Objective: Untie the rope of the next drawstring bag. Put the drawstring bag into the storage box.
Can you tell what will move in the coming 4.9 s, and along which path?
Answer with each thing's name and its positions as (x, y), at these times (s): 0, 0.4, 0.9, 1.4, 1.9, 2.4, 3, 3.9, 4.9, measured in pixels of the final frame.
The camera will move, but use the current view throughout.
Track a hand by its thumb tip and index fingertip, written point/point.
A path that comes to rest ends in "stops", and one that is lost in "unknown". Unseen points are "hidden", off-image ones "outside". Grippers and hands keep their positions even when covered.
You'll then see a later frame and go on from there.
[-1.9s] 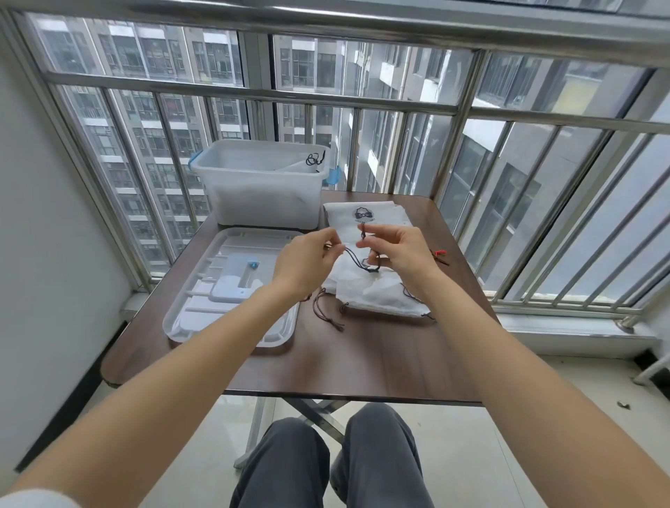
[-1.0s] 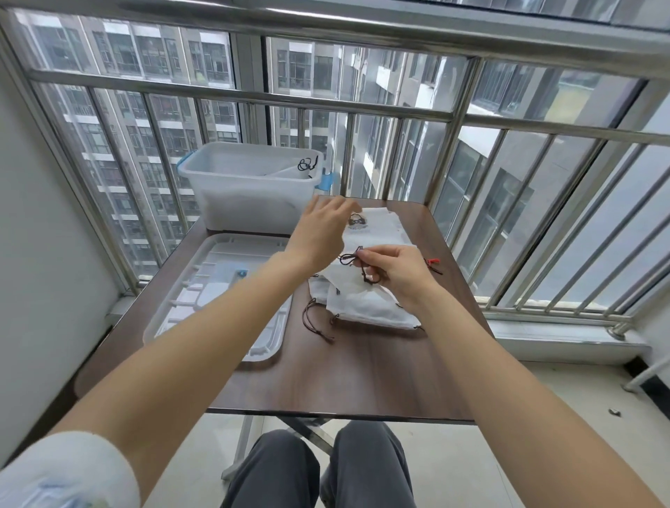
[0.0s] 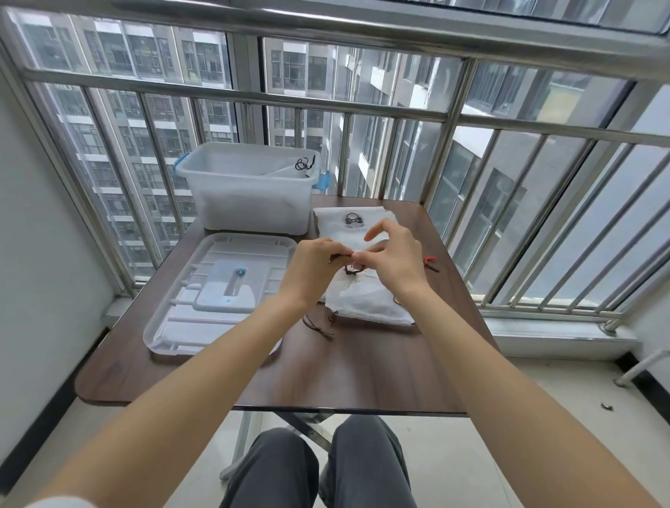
white drawstring bag with bear print: (353, 279) (350, 280) (349, 279) (352, 272) (351, 280) (352, 284) (332, 230) (312, 197) (258, 165)
left hand: (352, 255)/(353, 251) (351, 260)/(351, 266) (351, 254)/(356, 264) (328, 248)/(325, 250) (311, 254)/(311, 261) (319, 265)/(320, 275) (297, 234)/(303, 244) (295, 231)/(303, 224) (213, 165)/(215, 165)
right hand: (357, 256)/(368, 240) (367, 256)/(359, 258) (340, 264)/(348, 263) (381, 250)/(373, 256) (388, 263)/(384, 269) (386, 256)/(379, 269) (351, 229)/(360, 228) (347, 150)/(337, 152) (307, 165)/(304, 162)

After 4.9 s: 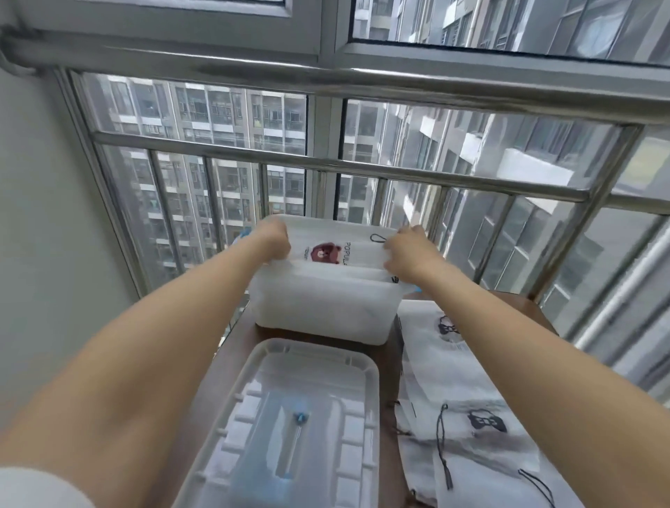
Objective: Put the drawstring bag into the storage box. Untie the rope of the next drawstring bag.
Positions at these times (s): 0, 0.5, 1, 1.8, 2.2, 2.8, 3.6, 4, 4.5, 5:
white drawstring bag with bear print: (333, 253) (349, 260) (354, 270) stops
white drawstring bag with bear print: (440, 340) (440, 340) (440, 340) (462, 345) (467, 346) (469, 364) (471, 402) (466, 407) (450, 405) (460, 427)
left hand: (277, 250)/(279, 247) (333, 247)/(340, 242) (428, 301)/(441, 300) (445, 350)/(451, 343) (433, 326)/(432, 333) (423, 350)/(445, 363) (388, 366)/(398, 375) (448, 421)/(436, 429) (410, 409)/(405, 414) (474, 417)/(500, 441)
right hand: (397, 256)/(391, 250) (381, 260)/(374, 255) (488, 343)/(469, 333) (549, 379)/(531, 365) (553, 378)/(562, 385) (570, 395)/(576, 401) (632, 414)/(640, 430) (551, 441)/(592, 466) (546, 444)/(547, 461) (538, 476)/(527, 489)

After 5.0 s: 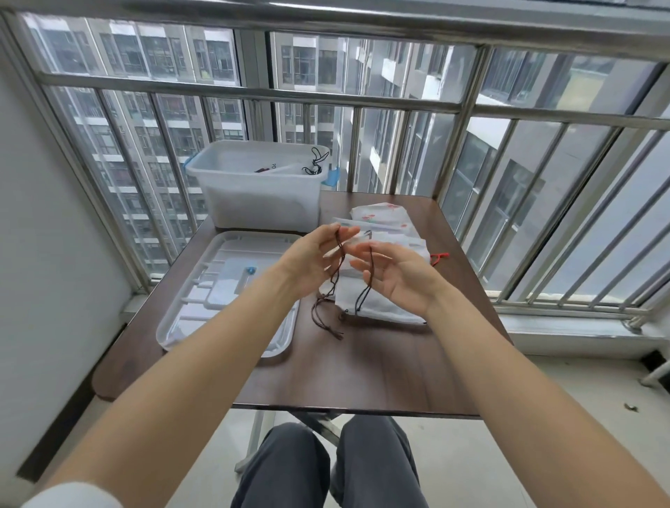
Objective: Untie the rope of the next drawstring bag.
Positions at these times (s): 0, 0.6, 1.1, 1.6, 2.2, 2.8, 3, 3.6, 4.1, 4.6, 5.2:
white drawstring bag with bear print: (351, 257) (347, 261) (351, 254) (352, 254) (351, 258) (343, 255) (343, 257) (354, 261) (349, 283) (345, 286) (352, 285)
left hand: (341, 228)/(350, 232) (350, 213)/(362, 220) (366, 227)/(373, 233) (345, 232)/(362, 223) (346, 206)/(345, 228) (292, 224)/(296, 233) (285, 227)/(288, 236) (339, 253)/(342, 279) (333, 245)/(336, 270) (353, 221)/(347, 230) (338, 222)/(353, 211)
right hand: (366, 244)/(357, 246) (354, 239)/(347, 243) (371, 253)/(375, 262) (373, 244)/(372, 250) (380, 242)/(377, 252) (392, 239)/(391, 236) (392, 243)/(390, 239) (375, 222)/(365, 229) (358, 252)/(350, 252) (348, 274)/(344, 269) (353, 259)/(358, 259)

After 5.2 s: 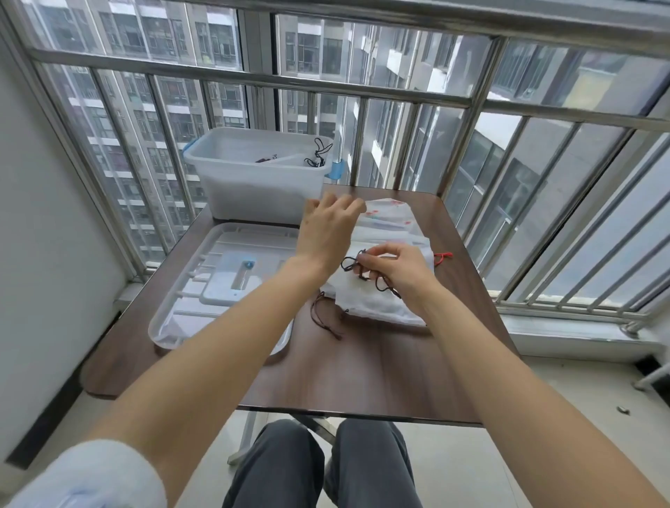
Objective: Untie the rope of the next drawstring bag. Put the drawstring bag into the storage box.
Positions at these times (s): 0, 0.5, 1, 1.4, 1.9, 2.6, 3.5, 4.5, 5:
white drawstring bag with bear print: (354, 285) (359, 282) (358, 282) (356, 280) (346, 280) (349, 277) (339, 281) (298, 142) (264, 146)
left hand: (342, 218)/(358, 208) (365, 264)/(368, 247) (366, 260)/(356, 267) (364, 253)/(364, 263) (360, 249)/(364, 261) (345, 252)/(346, 248) (328, 251)/(326, 256) (247, 153)/(247, 124) (226, 145)/(224, 125)
right hand: (356, 258)/(361, 259) (356, 251)/(375, 247) (362, 262)/(374, 246) (369, 259)/(377, 244) (358, 262)/(358, 260) (367, 248)/(367, 256) (337, 288)/(356, 245) (356, 147)/(360, 138) (314, 149)/(309, 140)

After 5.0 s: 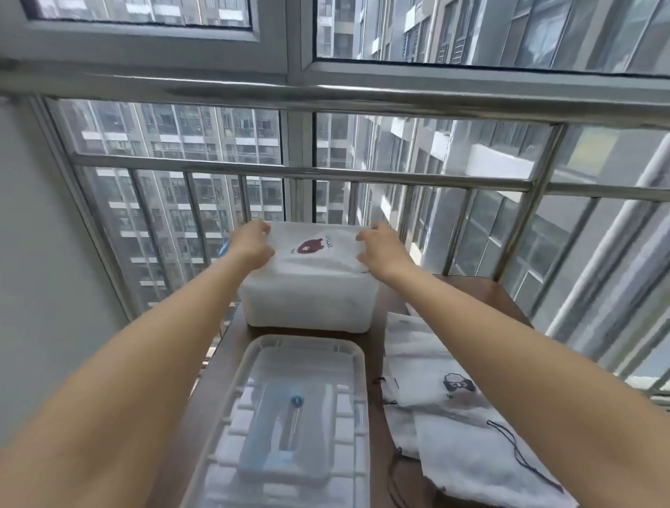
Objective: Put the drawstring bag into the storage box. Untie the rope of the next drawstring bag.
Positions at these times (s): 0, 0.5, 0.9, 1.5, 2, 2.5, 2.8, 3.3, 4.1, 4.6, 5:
white drawstring bag with bear print: (312, 249) (314, 261) (327, 257) (335, 265) stops
white drawstring bag with dark cartoon print: (442, 379) (442, 379) (442, 379) (438, 373) (447, 370) (446, 403) (459, 425) (468, 421) (463, 426) (474, 441) (456, 441)
left hand: (269, 250)/(267, 226) (280, 270)/(274, 252) (309, 229)/(316, 222) (417, 353)/(396, 345) (416, 335)/(407, 323) (438, 451)/(410, 361) (456, 506)/(416, 377) (415, 436)/(416, 441) (378, 394)/(386, 410) (438, 442)/(424, 444) (385, 427)/(376, 426)
right hand: (368, 250)/(360, 239) (357, 265)/(360, 269) (359, 245)/(365, 255) (476, 377)/(469, 353) (491, 365)/(512, 336) (487, 417)/(514, 373) (507, 487)/(530, 378) (540, 433)/(539, 406) (535, 417)/(550, 458) (563, 408)/(562, 443) (572, 411)/(579, 448)

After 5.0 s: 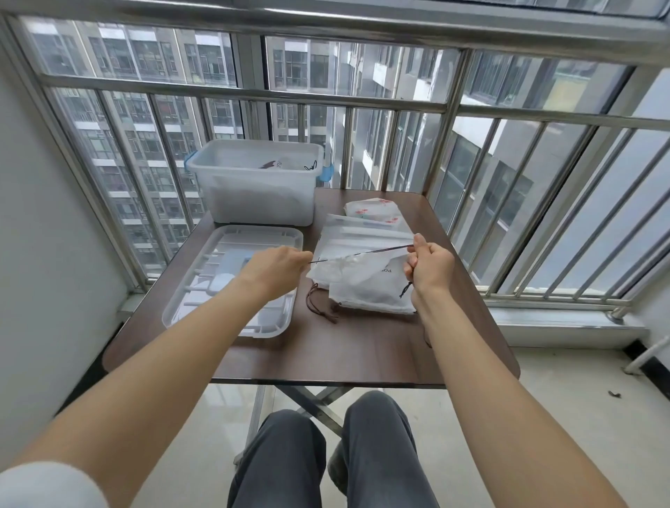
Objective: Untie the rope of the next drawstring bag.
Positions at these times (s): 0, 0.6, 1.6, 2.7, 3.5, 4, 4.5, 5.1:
left hand: (303, 258)/(299, 262) (288, 261)/(291, 256) (356, 232)/(373, 228) (360, 238)/(375, 249) (348, 249)/(335, 262) (321, 246)/(329, 256) (310, 249)/(314, 256) (349, 248)/(362, 228)
right hand: (417, 236)/(413, 251) (408, 225)/(405, 242) (359, 253)/(354, 252) (365, 275)/(363, 276) (375, 252)/(375, 259) (384, 249)/(382, 250) (398, 247)/(397, 246) (389, 226)/(377, 227)

